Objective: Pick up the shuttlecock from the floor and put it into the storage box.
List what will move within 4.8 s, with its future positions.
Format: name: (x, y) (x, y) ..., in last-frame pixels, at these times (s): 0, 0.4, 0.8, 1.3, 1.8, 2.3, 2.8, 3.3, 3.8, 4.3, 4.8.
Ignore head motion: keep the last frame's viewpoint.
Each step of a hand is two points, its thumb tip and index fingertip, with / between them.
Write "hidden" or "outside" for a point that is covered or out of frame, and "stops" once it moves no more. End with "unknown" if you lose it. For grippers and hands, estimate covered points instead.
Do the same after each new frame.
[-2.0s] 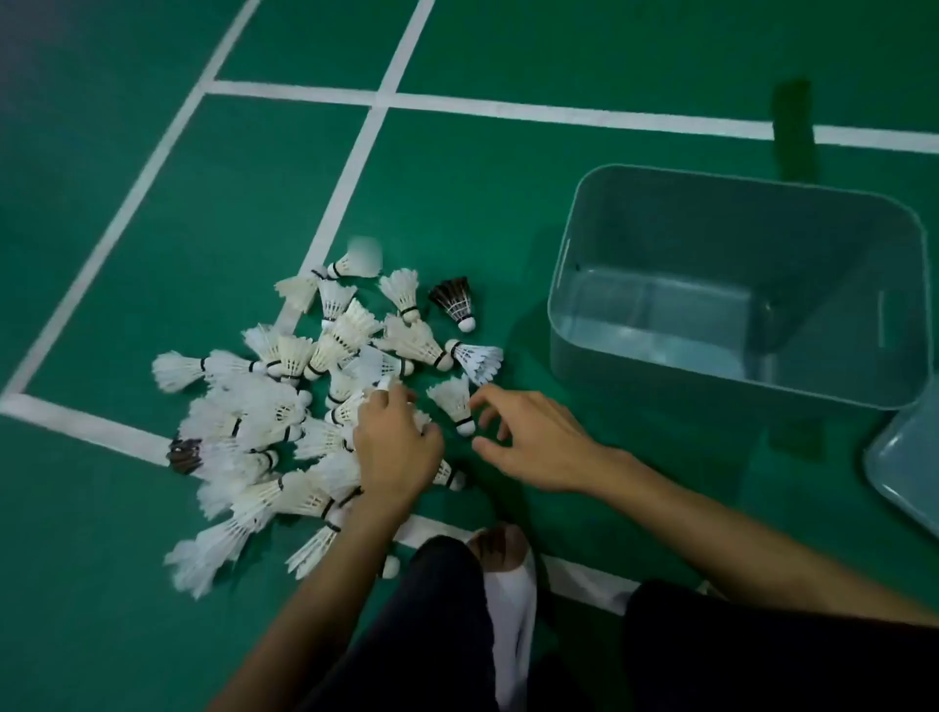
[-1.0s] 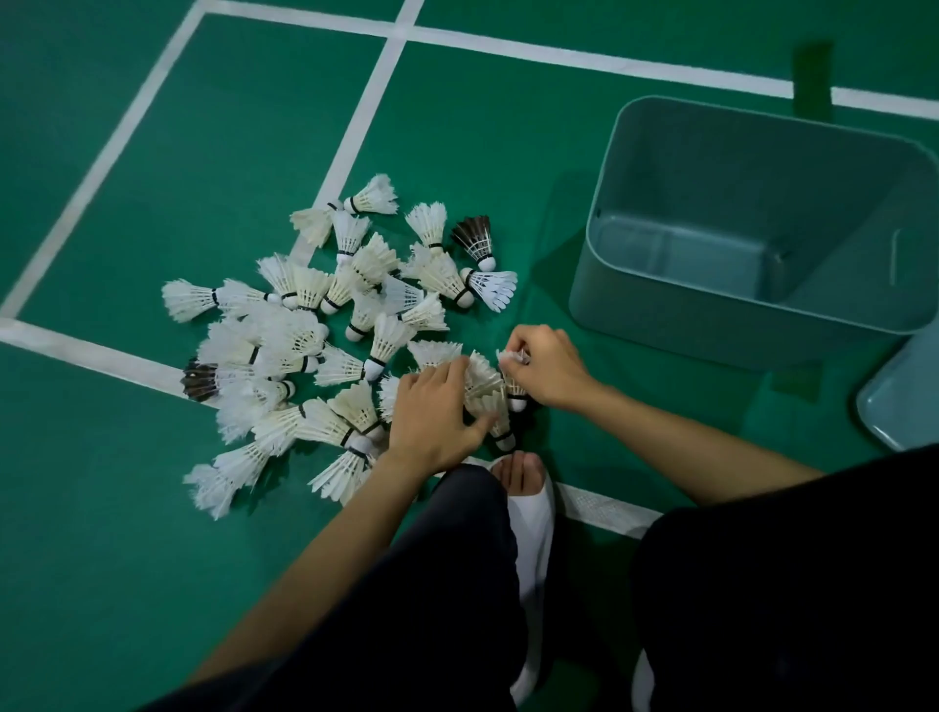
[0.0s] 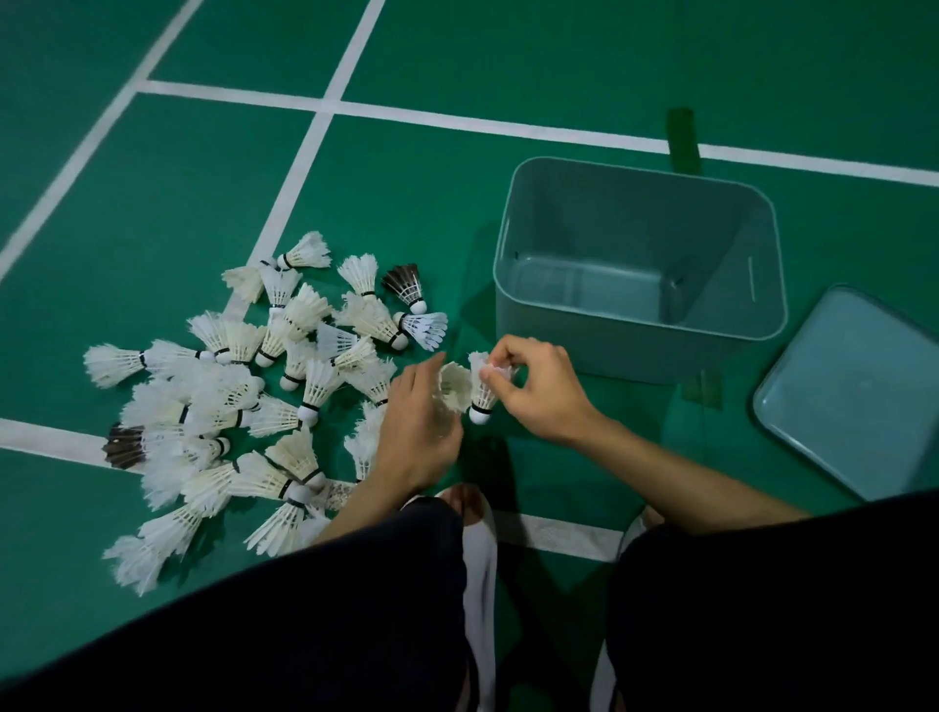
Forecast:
white feather shuttlecock: (483, 386) (553, 282) (644, 218) (557, 247) (538, 263) stops
cream feather shuttlecock: (453, 386) (489, 319) (608, 198) (608, 281) (594, 302) (607, 275) (588, 256) (575, 263) (568, 257) stops
cream feather shuttlecock: (475, 411) (506, 383) (596, 224) (586, 289) (564, 315) (569, 301) (540, 312) (536, 307) (543, 309) (587, 253) (628, 246)
left hand: (459, 420)/(443, 357) (498, 343)/(533, 324) (605, 199)/(615, 216) (598, 276)/(595, 289) (590, 315)/(569, 303) (612, 286)/(590, 281) (553, 297)/(540, 262) (560, 288)/(564, 269) (565, 291)/(555, 265) (601, 198)/(586, 225) (567, 235)/(563, 246)
right hand: (483, 372)/(490, 376) (572, 242)/(581, 265) (677, 187)/(679, 203) (578, 243)/(585, 240) (560, 258)/(557, 255) (591, 260)/(607, 271) (593, 253)/(599, 257) (577, 258)/(589, 255) (565, 257)/(572, 256) (614, 234)/(599, 216) (625, 241)/(639, 255)

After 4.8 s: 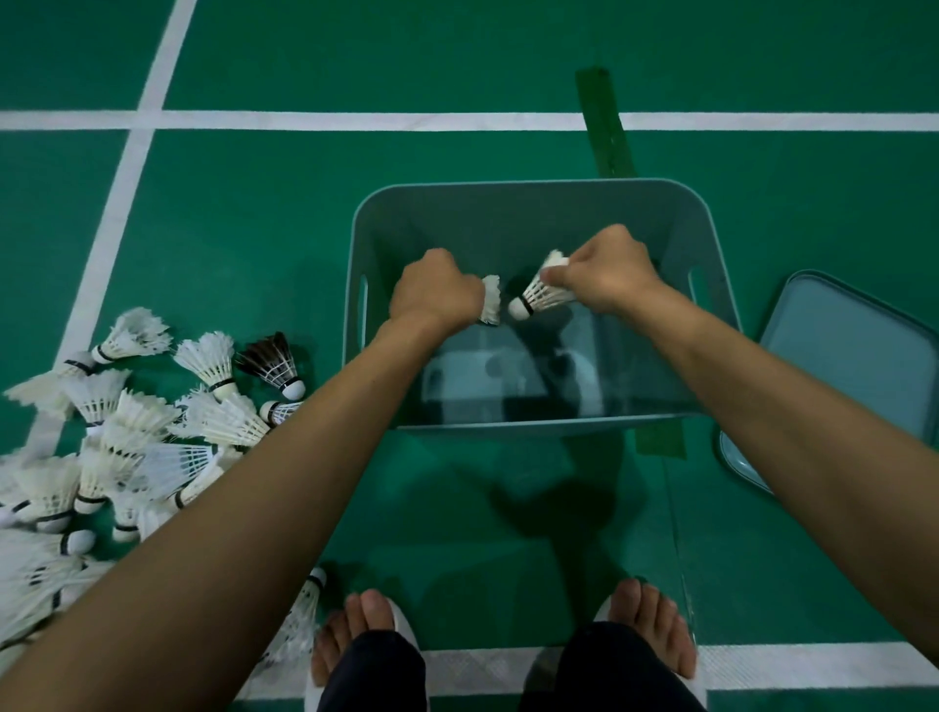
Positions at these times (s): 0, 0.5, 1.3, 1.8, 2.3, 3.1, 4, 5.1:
cream feather shuttlecock: (543, 288) (489, 297) (495, 294) stops
bluish-white shuttlecock: (279, 413) (279, 413) (279, 413) (279, 413) (297, 441) (423, 214) (531, 299) hidden
white feather shuttlecock: hidden hidden hidden (236, 506) (252, 480) (321, 237) (509, 337) (542, 334)
frayed white shuttlecock: hidden hidden hidden hidden hidden (356, 356) (481, 375) (496, 381)
left hand: (462, 282)/(460, 298) (435, 339)/(455, 321) (314, 341)/(311, 312) (267, 508)/(179, 487) (281, 500)/(225, 472) (395, 282)/(323, 229) (520, 383)/(500, 353) (549, 381)/(550, 312)
right hand: (541, 276)/(562, 291) (506, 294)/(504, 297) (386, 283)/(412, 248) (309, 473)/(290, 428) (301, 461)/(284, 427) (431, 233)/(447, 168) (548, 281)/(526, 289) (534, 310)/(539, 308)

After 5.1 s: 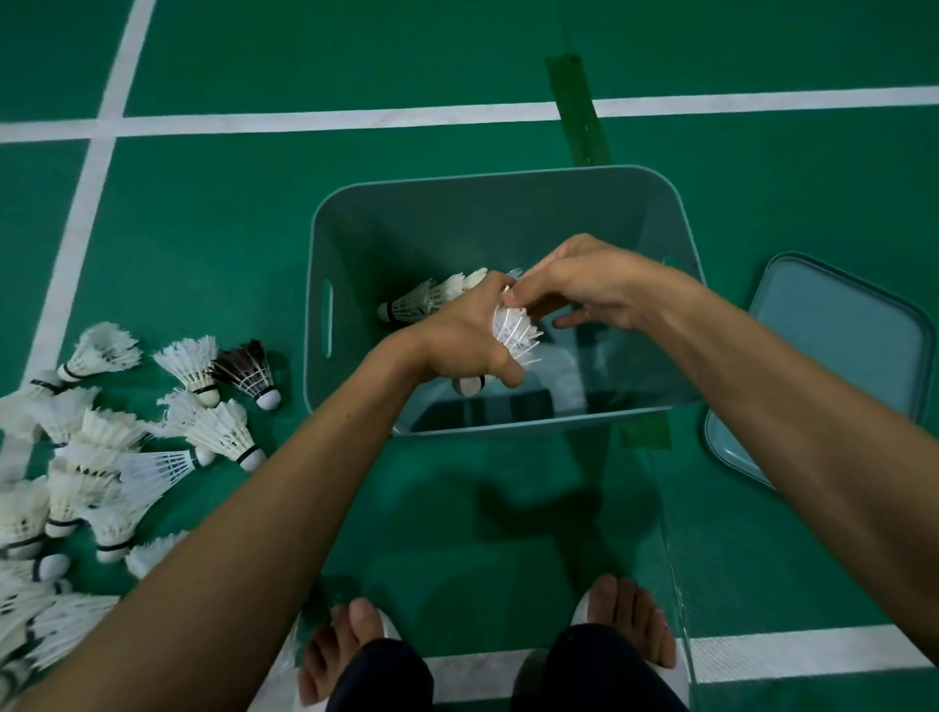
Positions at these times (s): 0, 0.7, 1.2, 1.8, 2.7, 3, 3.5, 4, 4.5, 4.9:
white feather shuttlecock: (514, 332) (552, 287) (524, 289) stops
frayed white shuttlecock: (469, 382) (456, 374) (454, 369) (528, 280) (546, 289) stops
white plastic shuttlecock: (161, 470) (161, 470) (161, 470) (161, 470) (161, 470) (161, 470) (161, 470) (161, 470) (161, 470) (186, 471)
left hand: (522, 380)/(521, 309) (493, 383)/(468, 342) (488, 378)/(468, 335) (549, 338)/(530, 273) (461, 359)/(477, 294) (465, 352)/(479, 291) (467, 340)/(473, 288) (195, 442)/(194, 415) (194, 504)/(126, 469) (171, 469)/(171, 469)
right hand: (504, 307)/(509, 305) (571, 265)/(584, 255) (532, 276)/(534, 276) (528, 292)/(536, 295) (566, 268)/(555, 273) (556, 275)/(546, 275) (561, 258)/(574, 273) (148, 452)/(175, 436) (269, 471)/(219, 407) (243, 452)/(185, 393)

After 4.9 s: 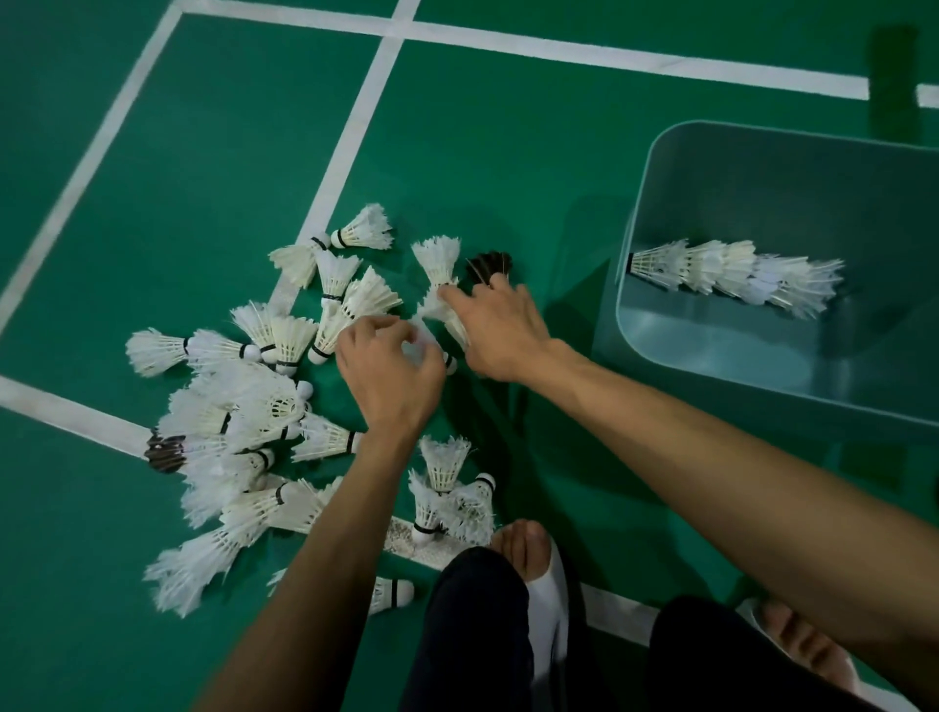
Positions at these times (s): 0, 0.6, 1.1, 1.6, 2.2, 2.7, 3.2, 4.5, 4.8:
cream feather shuttlecock: (455, 323) (484, 301) (760, 278) (863, 307) (835, 285) (848, 291) stops
frayed white shuttlecock: (433, 305) (463, 275) (727, 154) (737, 318) (724, 331) (735, 318) (737, 331) (651, 327) (691, 329)
white plastic shuttlecock: (425, 349) (527, 323) (663, 287) (701, 318) (671, 355) (667, 347) (669, 338) (722, 293) (789, 285)
left hand: (427, 343)/(419, 343) (476, 320)/(477, 282) (759, 167)/(727, 184) (741, 327)/(716, 313) (721, 354)/(696, 315) (725, 344)/(716, 296) (754, 346)/(731, 327) (731, 350)/(718, 280) (793, 332)/(796, 254)
right hand: (476, 349)/(446, 283) (486, 324)/(481, 283) (783, 250)/(835, 138) (930, 267)/(929, 237) (880, 259)/(887, 258) (907, 252)/(887, 253) (761, 343)/(753, 334) (751, 278)/(743, 286) (776, 254)/(780, 271)

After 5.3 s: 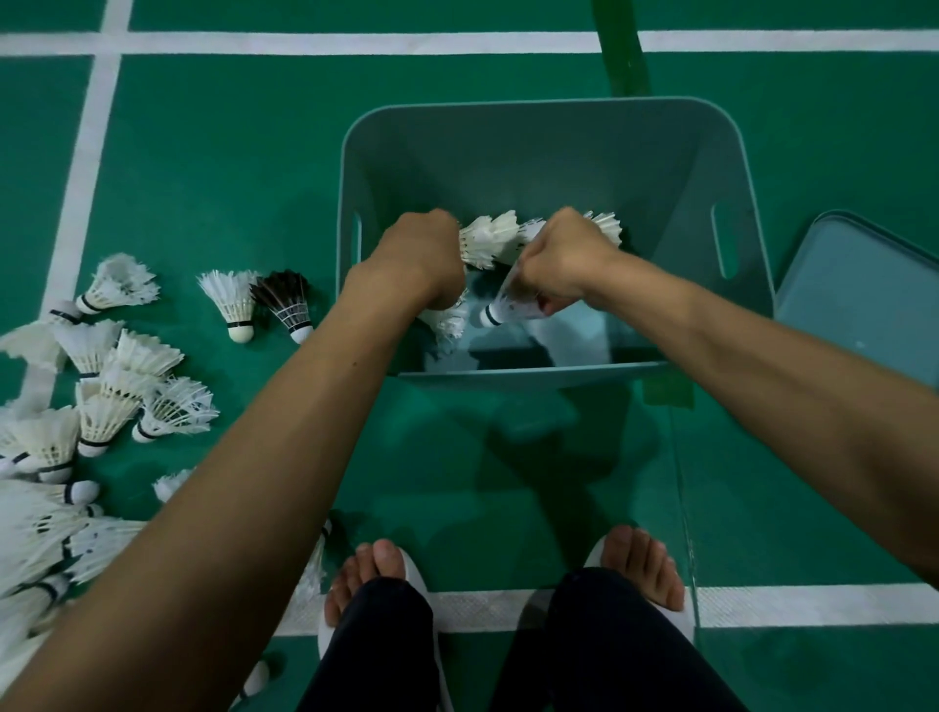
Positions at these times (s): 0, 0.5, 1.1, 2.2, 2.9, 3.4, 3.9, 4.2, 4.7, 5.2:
frayed white shuttlecock: (445, 320) (460, 290) hidden (426, 297) stops
white plastic shuttlecock: (509, 301) (482, 300) (474, 297) stops
white feather shuttlecock: (230, 301) (230, 301) (230, 301) (230, 301) (246, 346) (262, 366) (278, 370) (287, 381) (292, 375) (196, 359)
black feather shuttlecock: (285, 302) (285, 302) (285, 302) (285, 302) (273, 348) hidden hidden hidden hidden hidden
cream feather shuttlecock: (142, 360) (142, 360) (142, 360) (142, 360) (149, 346) (207, 358) (201, 383) (228, 377) (280, 405) (154, 345)
cream feather shuttlecock: hidden hidden hidden hidden hidden hidden (263, 482) (274, 485) (324, 508) (257, 454)
left hand: (430, 269)/(437, 267) (423, 303)/(429, 305) (427, 300)/(438, 279) (197, 408)/(139, 375) (165, 390)/(116, 358) (227, 373)/(197, 377) (231, 389)/(206, 407) (252, 388)/(224, 407) (306, 427)/(270, 436) (230, 370)/(190, 355)
right hand: (522, 293)/(517, 291) (491, 287)/(493, 286) (465, 287)/(477, 286) (306, 410)/(289, 343) (274, 349)/(276, 347) (281, 365)/(286, 367) (312, 387)/(304, 374) (324, 401)/(312, 385) (313, 384)/(317, 383) (210, 381)/(217, 378)

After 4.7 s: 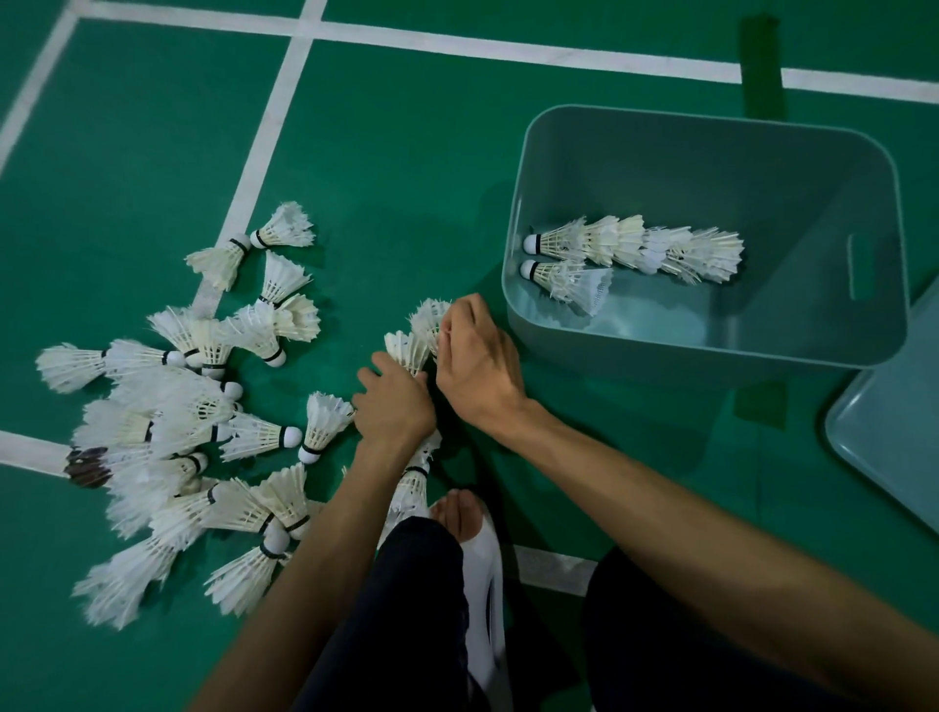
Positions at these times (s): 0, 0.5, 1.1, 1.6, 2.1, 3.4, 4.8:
white feather shuttlecock: (428, 323) (395, 285) (699, 268) (629, 283) (620, 280) (624, 289) (624, 289)
cream feather shuttlecock: (406, 349) (351, 270) (600, 155) (591, 196) (607, 241) (642, 292) (644, 289)
cream feather shuttlecock: (424, 446) (400, 378) (563, 269) (562, 293) (562, 317) (551, 320) (700, 277)
left hand: (422, 373)/(389, 375) (400, 302)/(365, 287) (595, 189)/(586, 179) (570, 234)/(555, 215) (591, 271)/(581, 253) (561, 282)/(560, 290) (598, 264)/(602, 255)
right hand: (447, 332)/(451, 332) (409, 300)/(412, 300) (744, 256)/(743, 262) (654, 275)/(655, 279) (653, 276)/(633, 283) (650, 291)/(653, 283) (734, 267)/(728, 257)

